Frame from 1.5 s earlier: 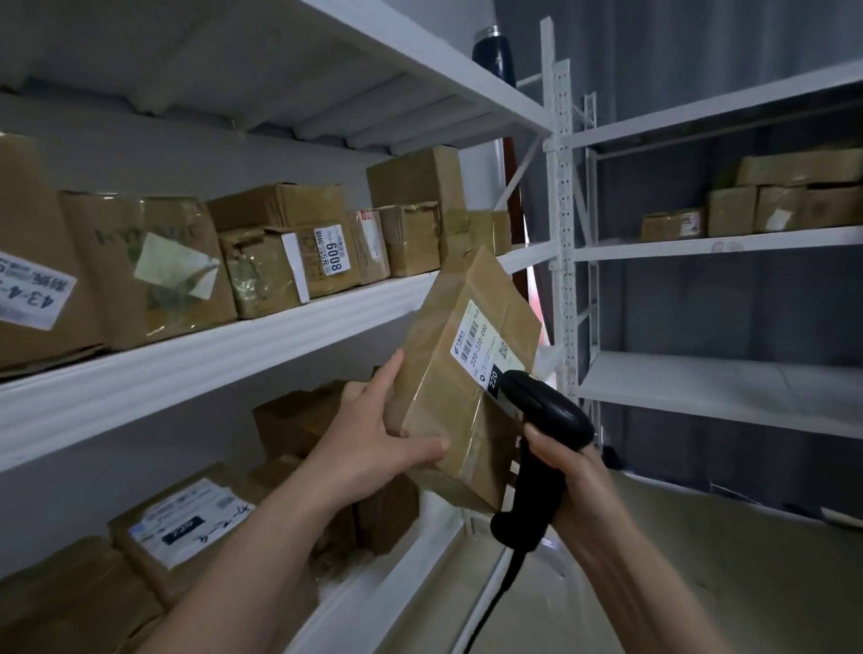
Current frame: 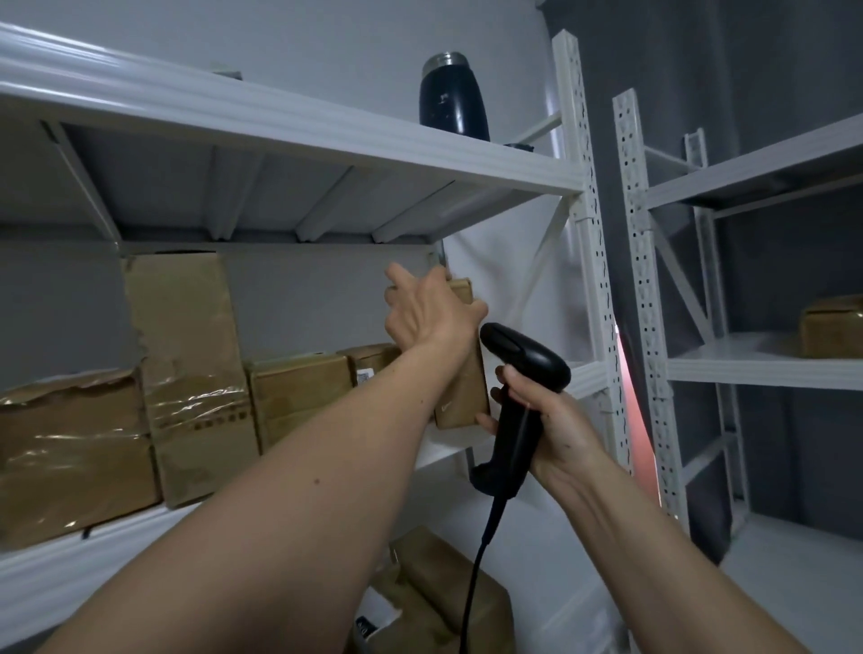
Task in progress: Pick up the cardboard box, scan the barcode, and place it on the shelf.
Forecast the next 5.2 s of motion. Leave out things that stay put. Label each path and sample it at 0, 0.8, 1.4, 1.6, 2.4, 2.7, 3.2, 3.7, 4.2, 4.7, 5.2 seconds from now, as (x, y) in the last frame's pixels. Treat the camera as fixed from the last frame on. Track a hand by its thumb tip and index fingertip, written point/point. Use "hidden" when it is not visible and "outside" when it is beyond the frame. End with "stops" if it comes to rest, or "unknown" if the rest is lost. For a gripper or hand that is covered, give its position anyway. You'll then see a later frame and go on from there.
flat cardboard box with shipping label: (458, 357) (434, 347) (418, 338) (418, 338) hidden hidden hidden hidden hidden hidden hidden
black corded barcode scanner: (519, 405) (504, 410) (438, 533) (322, 630) hidden hidden hidden hidden hidden hidden hidden
left hand: (478, 300)/(448, 286) (455, 313)/(424, 287) (334, 477)/(361, 450) (202, 627)/(235, 587) unknown
right hand: (499, 375)/(496, 365) (485, 384)/(482, 377) (414, 514)/(409, 497) (291, 608)/(295, 584) unknown

